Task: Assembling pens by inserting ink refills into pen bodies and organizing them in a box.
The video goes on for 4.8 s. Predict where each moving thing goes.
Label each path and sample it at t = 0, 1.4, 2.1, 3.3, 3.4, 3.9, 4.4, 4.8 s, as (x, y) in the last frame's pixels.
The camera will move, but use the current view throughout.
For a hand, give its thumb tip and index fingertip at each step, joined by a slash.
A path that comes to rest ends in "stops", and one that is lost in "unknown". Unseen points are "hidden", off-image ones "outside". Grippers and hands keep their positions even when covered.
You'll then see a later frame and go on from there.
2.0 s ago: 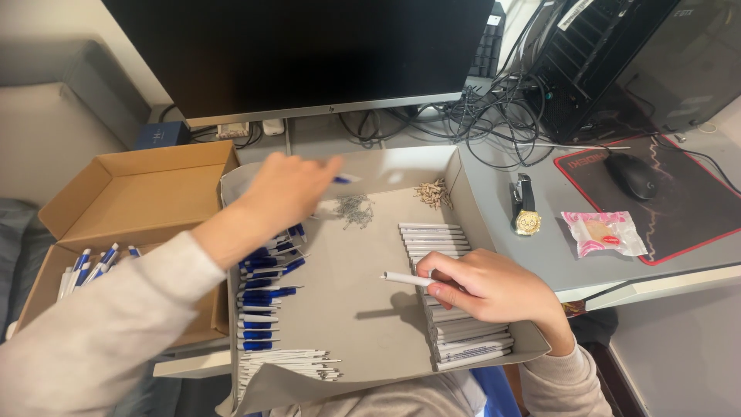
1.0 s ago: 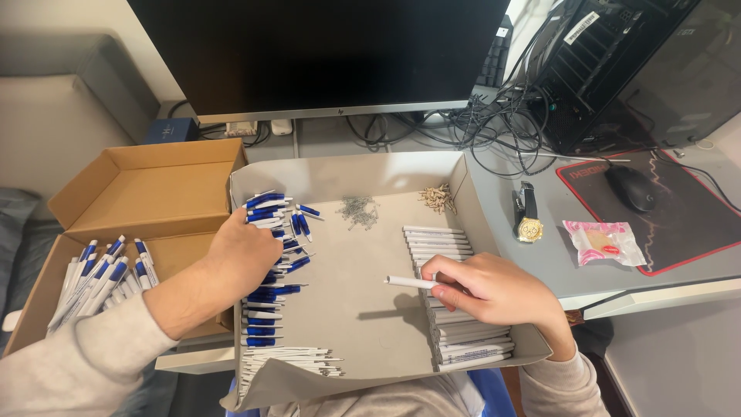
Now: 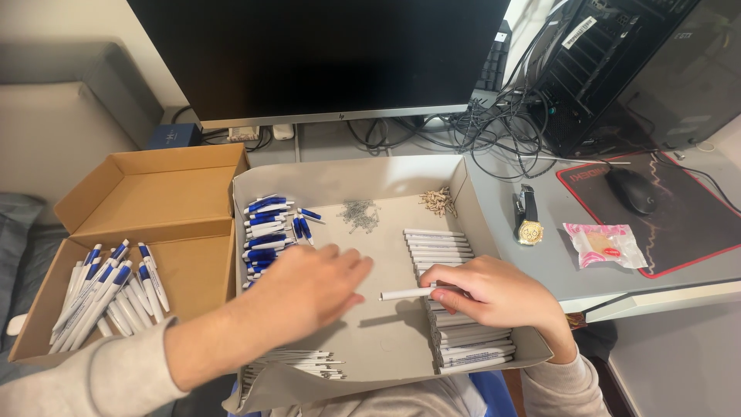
white pen barrel: (419, 292) (428, 304) (420, 298) (421, 240) (418, 226) (381, 203) (399, 224) (414, 243)
thin white ink refill: hidden hidden (388, 303) (321, 308) (316, 316) (307, 346) hidden hidden
left hand: (358, 296)/(352, 278) (362, 307)/(372, 313) (356, 306)/(366, 311) (274, 314)/(275, 321) (278, 317)/(272, 327) (275, 327)/(254, 346) (227, 327)/(241, 347) (277, 332)/(269, 330)
right hand: (438, 289)/(435, 296) (430, 313)/(417, 305) (404, 301)/(398, 305) (416, 246)/(418, 249) (417, 228)/(415, 232) (388, 198)/(395, 202) (386, 187)/(358, 192) (392, 206)/(387, 208)

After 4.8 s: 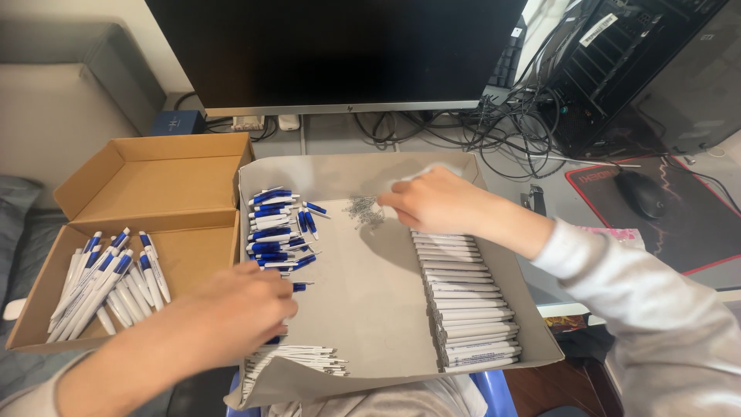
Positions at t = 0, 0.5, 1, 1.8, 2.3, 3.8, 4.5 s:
white pen barrel: (423, 242) (446, 270) hidden hidden hidden hidden hidden
assembled white and blue pen: (155, 266) (155, 266) (155, 267) (160, 265) (162, 261) (260, 216) (308, 251)
left hand: (282, 329)/(273, 326) (156, 250)/(171, 233) (156, 281)/(153, 277) (179, 275)/(159, 299) (190, 268)/(168, 307) (225, 252)/(218, 243) (312, 251)/(325, 239)
right hand: (402, 203)/(396, 206) (458, 271)/(447, 272) (462, 287)/(454, 292) (460, 301)/(453, 293) (452, 298)/(454, 289) (444, 293)/(438, 298) (443, 292)/(439, 297)

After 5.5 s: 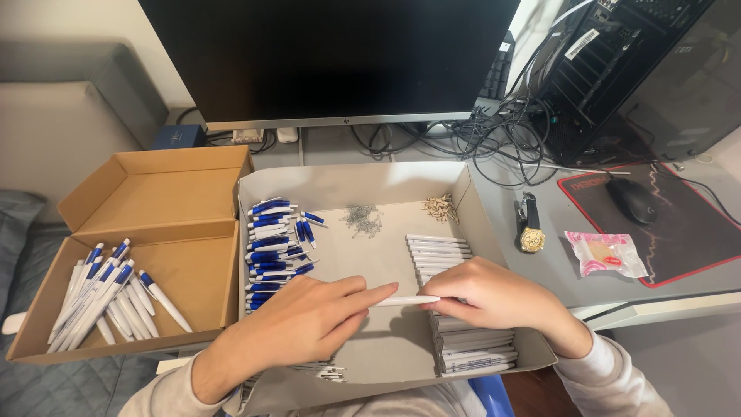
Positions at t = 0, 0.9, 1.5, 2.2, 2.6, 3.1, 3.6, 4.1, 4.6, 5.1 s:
assembled white and blue pen: (388, 302) (387, 322) (388, 314) stops
left hand: (360, 313)/(396, 286) (341, 338)/(354, 320) (342, 327)/(351, 319) (343, 322)/(353, 316) (341, 323)/(353, 322) (340, 320)/(342, 342) (343, 325)/(353, 310) (343, 323)/(351, 317) stops
right hand: (425, 305)/(438, 313) (439, 314)/(440, 327) (434, 306)/(455, 321) (435, 309)/(456, 316) (435, 309)/(466, 314) (435, 310)/(464, 314) (434, 307)/(460, 313) (434, 307)/(457, 314) (434, 309)/(457, 315) (433, 311)/(449, 316)

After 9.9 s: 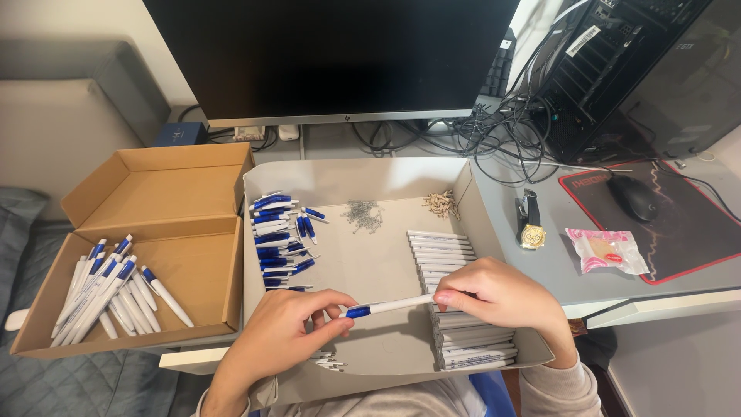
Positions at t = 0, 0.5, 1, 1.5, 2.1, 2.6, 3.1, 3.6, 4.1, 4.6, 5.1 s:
left hand: (347, 320)/(355, 318) (347, 317)/(353, 318) (347, 313)/(354, 321) (343, 307)/(345, 335) (342, 305)/(345, 337) (349, 324)/(360, 303) (348, 319)/(356, 303) (347, 318)/(355, 307) (346, 315)/(354, 319) (345, 313)/(350, 323) (346, 311)/(351, 325)
right hand: (438, 295)/(446, 311) (435, 301)/(450, 306) (437, 300)/(433, 302) (437, 303)/(439, 299) (438, 300)/(439, 297) (439, 296)/(439, 298) (438, 294)/(441, 304) (441, 290)/(454, 308) (438, 296)/(443, 305) stops

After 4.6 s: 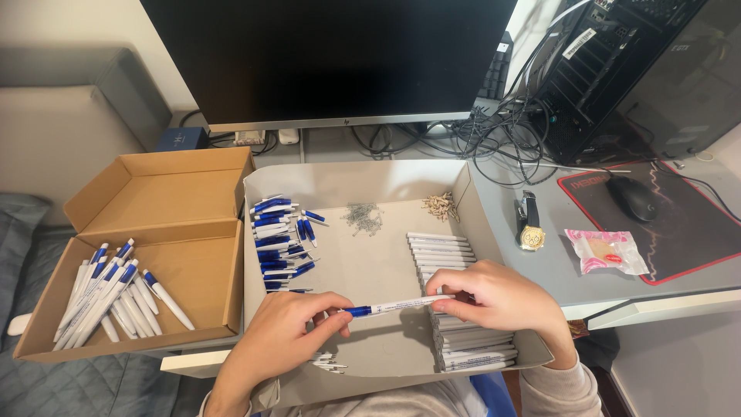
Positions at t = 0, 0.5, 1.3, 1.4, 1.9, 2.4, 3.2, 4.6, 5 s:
left hand: (344, 315)/(350, 325) (345, 313)/(350, 327) (346, 318)/(350, 311) (346, 319)/(348, 314) (347, 319)/(350, 320) (347, 318)/(350, 324) (344, 313)/(346, 336) (348, 319)/(353, 310) (349, 318)/(355, 315)
right hand: (435, 304)/(438, 305) (436, 307)/(440, 304) (438, 294)/(456, 310) (438, 294)/(456, 311) (437, 298)/(445, 308) (436, 302)/(438, 306) (436, 307)/(442, 304) (438, 295)/(444, 309) (438, 301)/(427, 306)

